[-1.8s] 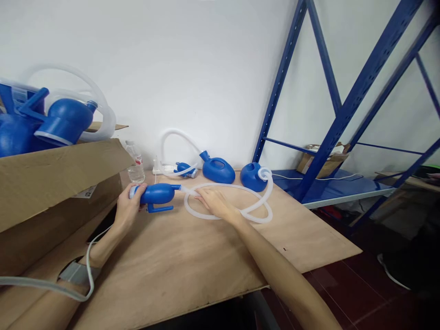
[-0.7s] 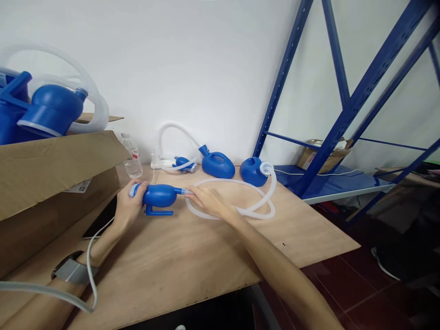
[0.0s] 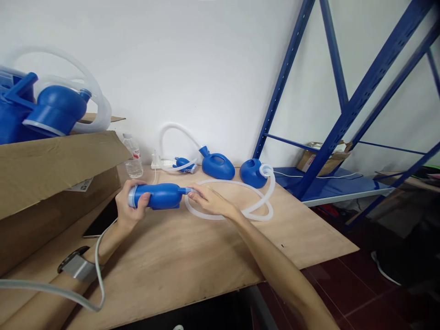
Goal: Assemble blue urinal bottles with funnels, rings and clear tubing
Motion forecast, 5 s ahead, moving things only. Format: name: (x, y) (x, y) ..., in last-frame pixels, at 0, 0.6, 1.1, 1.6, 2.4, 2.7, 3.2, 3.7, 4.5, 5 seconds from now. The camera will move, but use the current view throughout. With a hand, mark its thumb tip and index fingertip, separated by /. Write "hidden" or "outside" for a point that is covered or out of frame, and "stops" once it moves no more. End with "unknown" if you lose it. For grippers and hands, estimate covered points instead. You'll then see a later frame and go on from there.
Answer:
blue funnel with handle: (162, 196) (163, 195) (165, 198) (164, 196) (162, 194) (158, 189) (155, 193) (155, 197) (152, 194) (151, 194)
right hand: (188, 193)/(185, 195) (186, 195)/(187, 198) (185, 193)/(188, 202) (192, 203)/(190, 188) (189, 200)/(187, 195) (193, 192)/(192, 188) (191, 190)/(190, 185) (186, 198)/(185, 188) (184, 215)/(191, 206) (189, 201)/(187, 195)

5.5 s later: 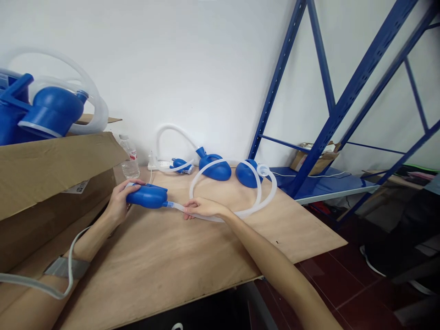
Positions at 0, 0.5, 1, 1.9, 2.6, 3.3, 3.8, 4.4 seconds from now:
blue funnel with handle: (149, 196) (152, 196) (155, 197) (163, 200) (161, 200) (159, 195) (210, 185) (237, 156)
clear corrugated tube: (242, 214) (242, 213) (242, 213) (253, 208) (258, 209) (242, 216) (263, 199) (274, 196)
left hand: (142, 185)/(142, 184) (144, 185)/(144, 184) (146, 187)/(147, 187) (150, 200)/(150, 192) (148, 197)/(148, 192) (144, 186)/(145, 190) (200, 174)/(192, 178) (218, 199)/(206, 171)
right hand: (180, 212)/(183, 213) (176, 211)/(176, 196) (175, 201)/(174, 195) (179, 197)/(176, 192) (177, 195)/(179, 207) (263, 219)/(253, 206) (231, 206)/(236, 178) (238, 168)/(245, 157)

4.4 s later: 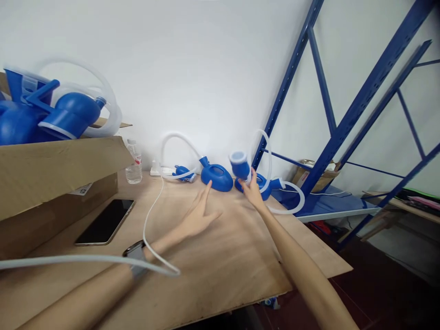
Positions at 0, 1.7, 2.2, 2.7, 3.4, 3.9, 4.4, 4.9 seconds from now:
blue funnel with handle: (241, 168) (225, 172) stops
clear corrugated tube: (278, 212) (287, 216) stops
blue urinal bottle: (217, 177) (220, 209) (218, 202) (220, 213) (222, 216) (222, 217) (228, 225) (228, 226)
clear corrugated tube: (169, 134) (169, 134) (169, 134) (169, 134) (158, 168) (148, 181) (138, 189) (146, 186)
right hand: (242, 180)/(248, 170) (218, 192)/(221, 186) (209, 184)/(211, 169) (216, 198)/(209, 188) (220, 203)/(215, 195) (220, 204)/(205, 190) (225, 212)/(208, 200) (222, 213)/(208, 205)

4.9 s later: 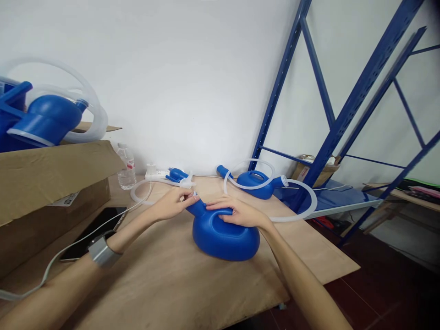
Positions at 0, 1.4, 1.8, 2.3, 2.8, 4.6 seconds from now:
blue urinal bottle: (225, 232) (224, 238) (223, 239) (223, 240) (223, 240) (230, 222)
left hand: (202, 195)/(187, 204) (179, 218)/(178, 215) (173, 220)/(177, 216) (172, 223)/(175, 217) (169, 217)/(172, 216) (160, 212)/(162, 219)
right hand: (219, 217)/(204, 209) (222, 224)/(205, 222) (221, 225)/(204, 222) (223, 226)/(204, 223) (224, 227)/(205, 223) (223, 201)/(213, 195)

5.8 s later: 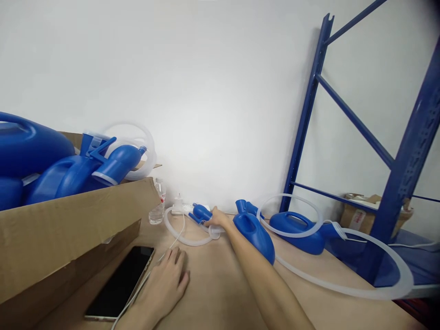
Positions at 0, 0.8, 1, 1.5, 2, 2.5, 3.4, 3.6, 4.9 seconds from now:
blue funnel with handle: (201, 214) (222, 242) (217, 244) (220, 259) (220, 249) (213, 249) (216, 254) (215, 255) (175, 231)
clear corrugated tube: (177, 235) (181, 228) (181, 229) (181, 233) (182, 234) (178, 232) (179, 234) (179, 234) (199, 249)
translucent round cap: hidden (234, 260) (228, 260) (228, 272) (233, 263) (234, 275) hidden hidden hidden
white plastic ring: hidden hidden hidden hidden hidden (216, 259) (230, 268) (229, 269) (192, 264)
left hand: (184, 267)/(185, 257) (198, 266)/(198, 237) (213, 274)/(216, 258) (220, 285)/(212, 290) (211, 263)/(208, 253) (214, 233)/(209, 231) (216, 242)/(206, 239) (216, 243)/(208, 240) (177, 221)/(173, 215)
right hand: (204, 225)/(211, 211) (224, 263)/(226, 247) (222, 269)/(223, 257) (216, 280)/(222, 247) (225, 273)/(229, 248) (228, 284)/(227, 249) (219, 279)/(219, 281) (219, 278)/(220, 284) (208, 259)/(206, 253)

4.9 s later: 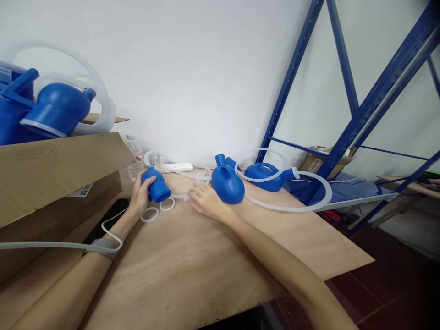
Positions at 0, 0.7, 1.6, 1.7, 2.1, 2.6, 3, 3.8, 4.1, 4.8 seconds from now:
blue funnel with handle: (156, 185) (170, 186) (171, 206) (170, 206) (157, 207) (155, 204) (152, 202) (175, 206) (178, 205) (186, 205)
clear corrugated tube: (180, 196) (196, 199) (184, 191) (184, 194) (192, 212) (192, 222) (192, 222) (218, 197) (221, 196) (224, 197)
white plastic ring: (167, 204) (167, 204) (167, 204) (167, 204) (167, 204) (167, 204) (167, 204) (189, 208) (185, 215) (194, 214)
left hand: (154, 175)/(151, 171) (176, 186)/(175, 168) (168, 198)/(164, 189) (168, 197)/(163, 189) (155, 192)/(150, 188) (149, 188)/(148, 188) (145, 185)/(145, 184) (162, 182)/(157, 185) (168, 185)/(166, 185) (195, 215)/(184, 185)
right hand: (188, 202)/(186, 198) (220, 190)/(221, 180) (196, 196)/(192, 193) (197, 199)/(192, 196) (214, 213)/(208, 201) (230, 202)/(227, 198) (218, 198)/(215, 196) (190, 219)/(190, 192) (189, 219)/(182, 199) (186, 223)/(187, 188)

